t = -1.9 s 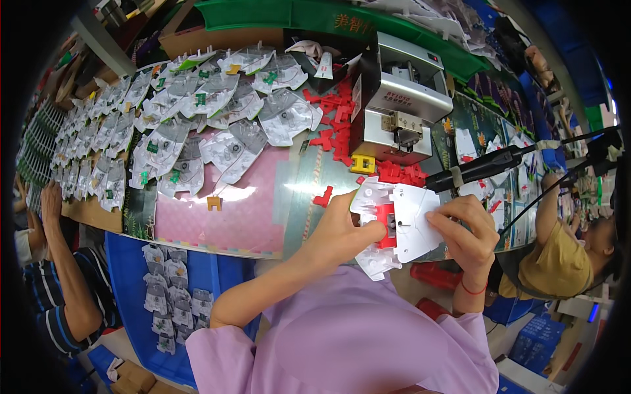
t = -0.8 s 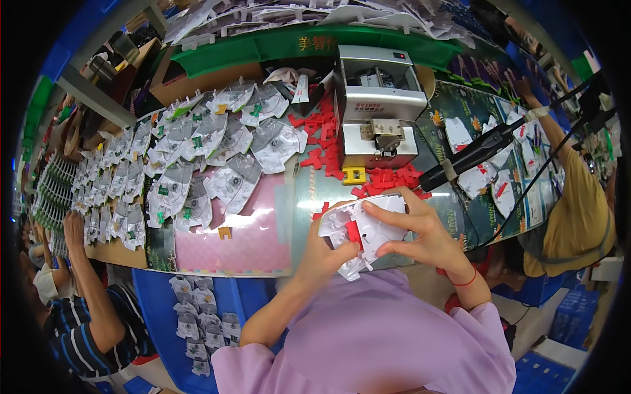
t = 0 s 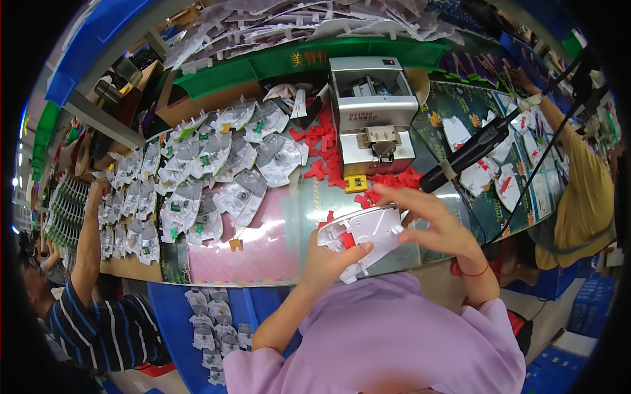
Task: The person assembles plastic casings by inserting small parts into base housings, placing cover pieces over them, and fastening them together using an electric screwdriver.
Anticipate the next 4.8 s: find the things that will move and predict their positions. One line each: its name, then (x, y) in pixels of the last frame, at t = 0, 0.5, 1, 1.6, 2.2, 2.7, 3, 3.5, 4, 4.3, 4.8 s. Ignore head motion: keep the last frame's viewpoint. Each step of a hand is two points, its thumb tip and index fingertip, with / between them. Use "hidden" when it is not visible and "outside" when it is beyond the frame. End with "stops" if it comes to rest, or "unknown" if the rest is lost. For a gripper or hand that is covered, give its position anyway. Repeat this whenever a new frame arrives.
plastic base housing with red inserts: (342, 244) (352, 248) (347, 238) (345, 237) (344, 228) (341, 220) (341, 221) (345, 225) (349, 223) (355, 227) (365, 232)
white plastic cover plate: (377, 232) (382, 239) (381, 231) (378, 228) (371, 216) (365, 209) (366, 209) (375, 217) (376, 214) (383, 221) (393, 228)
black electric screwdriver: (467, 156) (467, 156) (467, 156) (461, 150) (468, 115) (460, 128) (460, 160) (464, 189) (476, 152) (443, 107) (462, 155)
left hand: (369, 248)/(361, 218) (374, 257)/(367, 207) (374, 243)/(366, 223) (369, 239)/(360, 217) (364, 229)/(354, 210) (359, 220)/(350, 204) (362, 220)/(353, 204) (367, 227)/(361, 210) (369, 224)/(362, 211) (375, 233)/(370, 215) (385, 236)/(381, 216)
right hand: (393, 241)/(378, 203) (377, 235)/(387, 223) (431, 196)/(426, 196) (439, 157)/(449, 141) (408, 123)/(448, 74) (396, 153)/(425, 94) (402, 187)/(435, 110) (404, 229)/(435, 165) (424, 160)/(456, 120) (392, 125)/(408, 85) (414, 189)/(432, 108)

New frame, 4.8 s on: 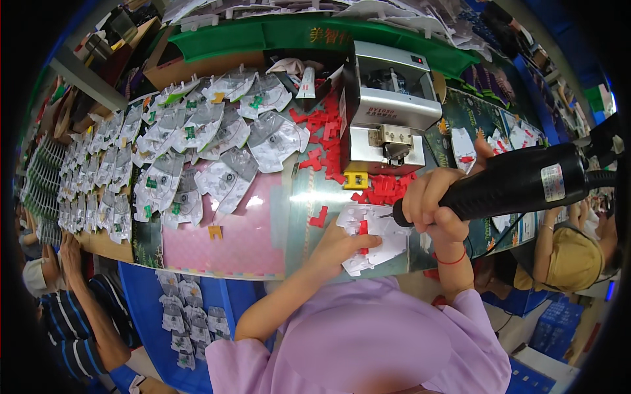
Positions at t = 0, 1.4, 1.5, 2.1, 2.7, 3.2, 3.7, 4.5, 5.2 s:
plastic base housing with red inserts: (359, 234) (344, 226) (343, 223) (350, 224) (344, 229) (338, 241) (377, 257) (510, 177) hidden
white plastic cover plate: (388, 234) (371, 219) (371, 217) (380, 218) (374, 220) (376, 231) (409, 245) (505, 186) hidden
black electric screwdriver: (493, 187) (480, 135) (482, 160) (481, 254) (473, 237) (466, 187) (484, 177) stops
left hand: (380, 243)/(377, 219) (365, 230)/(357, 210) (364, 228)/(354, 207) (374, 231)/(366, 210) (367, 235)/(353, 210) (364, 249)/(354, 207) (385, 265)/(397, 230) (382, 268)/(390, 234) (315, 220)/(319, 197)
right hand: (435, 210)/(468, 127) (415, 142)/(461, 94) (421, 173)/(464, 110) (412, 274)/(454, 221) (421, 265)/(453, 220) (442, 192)/(456, 166) (427, 240)/(429, 219) (494, 203)/(492, 188) (441, 220)/(437, 216)

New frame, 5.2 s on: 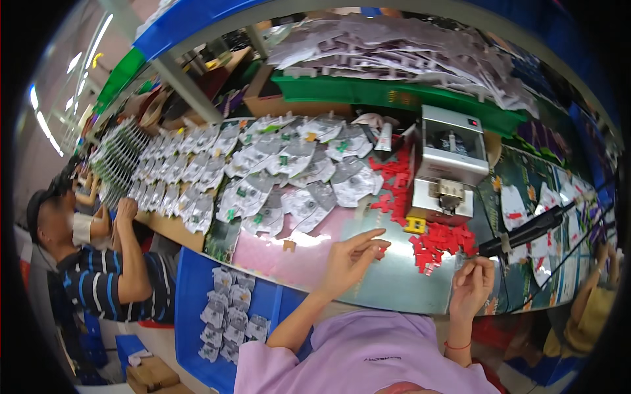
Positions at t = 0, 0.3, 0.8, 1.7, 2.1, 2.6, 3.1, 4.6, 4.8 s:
grey and white base housing: (355, 180) (355, 180) (355, 180) (400, 249) (403, 252) (387, 253) (377, 250) (382, 267) (371, 261)
left hand: (375, 250)/(381, 232) (349, 228)/(347, 215) (348, 214)/(346, 205) (363, 279)/(366, 276) (383, 284)/(370, 253) (393, 280)/(391, 261) (387, 277)/(382, 263) (385, 294)/(384, 278) (374, 288)/(377, 281)
right hand: (480, 267)/(477, 263) (450, 273)/(443, 271) (435, 281)/(428, 280) (434, 237)/(426, 219) (426, 241)/(426, 218) (439, 241)/(434, 228) (384, 297)/(384, 285) (420, 269)/(403, 261) (442, 260)/(430, 245)

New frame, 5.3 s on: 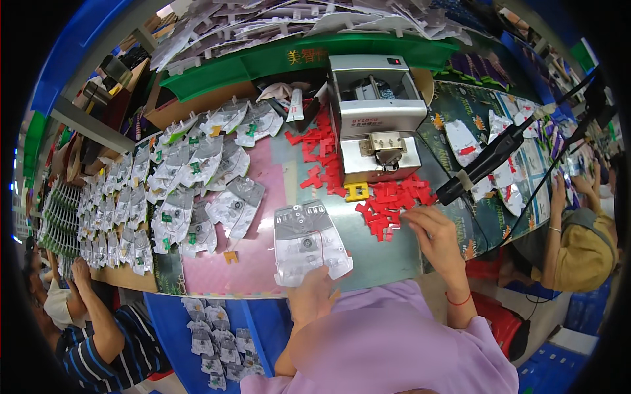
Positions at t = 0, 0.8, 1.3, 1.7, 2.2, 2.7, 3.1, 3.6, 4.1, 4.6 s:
grey and white base housing: (309, 243) (325, 242) (332, 242) (326, 247) (332, 251) (319, 265) (305, 288) (328, 297) (357, 295) (362, 288)
small red plastic insert: (404, 215) (404, 231) (389, 239) (340, 252) (337, 254) (326, 270) (309, 297) (325, 307) (352, 308) (355, 300)
small red plastic insert: hidden hidden hidden hidden hidden (323, 230) (323, 230) (318, 237) (341, 293) (346, 283)
left hand: (322, 269)/(315, 243) (337, 269)/(325, 248) (345, 264)/(341, 261) (344, 267)/(336, 259) (348, 274)/(330, 256) (324, 284)/(315, 270) (296, 300)/(288, 284) (314, 306)/(317, 281) (342, 302)/(354, 280) (341, 292)/(351, 268)
right hand: (414, 225)/(408, 217) (414, 239)/(412, 232) (402, 251)/(402, 242) (363, 266)/(354, 261) (362, 277)/(350, 261) (344, 292)/(331, 281) (351, 255)/(342, 252) (337, 237)/(328, 231) (347, 287)/(340, 285) (349, 278)/(349, 275)

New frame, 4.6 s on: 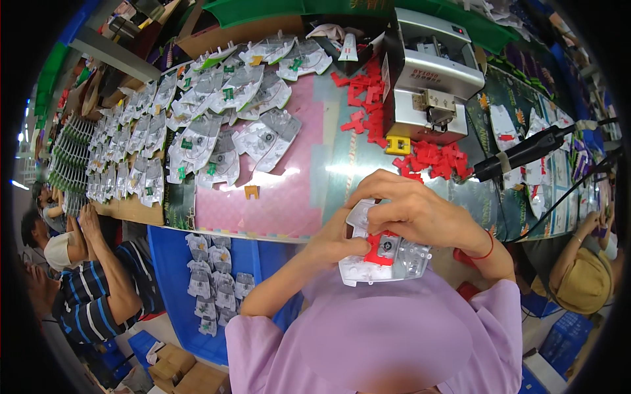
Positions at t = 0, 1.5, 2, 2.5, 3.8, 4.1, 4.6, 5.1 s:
grey and white base housing: (387, 248) (387, 223) (384, 219) (387, 195) (417, 218) (429, 236) (438, 231) (434, 222)
small red plastic insert: (379, 259) (382, 234) (378, 229) (384, 208) (422, 233) (436, 251) (442, 247) (440, 236)
small red plastic insert: (381, 237) (379, 213) (374, 209) (378, 182) (427, 206) (435, 226) (441, 219) (437, 205)
white plastic cover plate: hidden (462, 1) (472, 34) (448, 180) (449, 215) (466, 229) (474, 225) (471, 220)
left hand: (366, 248)/(379, 224) (369, 228)/(377, 204) (364, 223)/(371, 199) (370, 199)/(377, 171) (418, 221)/(428, 192) (430, 237)/(442, 211) (439, 233)/(449, 210) (431, 224)/(442, 202)
right hand: (379, 234)/(381, 230) (482, 8)/outside (515, 47)/(515, 35) (466, 155)/(458, 140) (472, 224)/(475, 210) (488, 229)/(490, 222) (498, 228)/(497, 218) (491, 223)/(493, 213)

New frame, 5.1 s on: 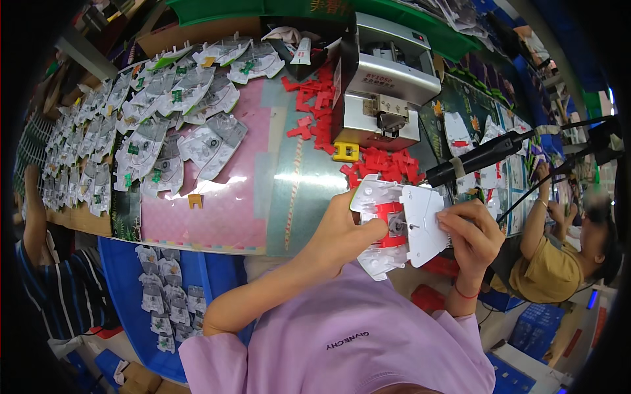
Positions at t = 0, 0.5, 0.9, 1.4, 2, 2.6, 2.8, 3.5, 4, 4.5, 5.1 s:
grey and white base housing: (385, 228) (375, 230) (323, 256) (362, 237) (363, 238) (343, 233) (328, 228) (347, 231) (354, 234) (359, 233) (381, 233)
small red plastic insert: (392, 241) (372, 244) (319, 271) (360, 250) (366, 253) (340, 248) (325, 243) (345, 246) (360, 247) (367, 247) (387, 249)
small red plastic insert: (387, 210) (367, 214) (313, 243) (355, 223) (361, 224) (334, 218) (317, 214) (338, 217) (355, 218) (360, 219) (382, 217)
white plastic cover plate: (425, 224) (455, 202) (401, 205) (407, 189) (407, 189) (407, 189) (407, 189) (442, 185) (407, 234) (403, 224) (419, 230)
left hand: (382, 229)/(393, 207) (360, 231)/(365, 207) (303, 260)/(311, 231) (346, 239)/(350, 219) (354, 242)/(363, 221) (327, 236)/(330, 209) (309, 234)/(311, 204) (328, 235)/(332, 206) (350, 236)/(358, 210) (358, 234)/(367, 210) (379, 240)/(388, 210)
right hand: (446, 225)/(448, 216) (457, 211)/(457, 201) (419, 212)/(411, 211) (433, 224)/(437, 209) (385, 247)/(391, 236) (431, 209)/(438, 195) (413, 222)/(421, 200) (455, 199)/(457, 194) (418, 206)/(408, 191) (430, 209)/(430, 190) (433, 232)/(435, 221)

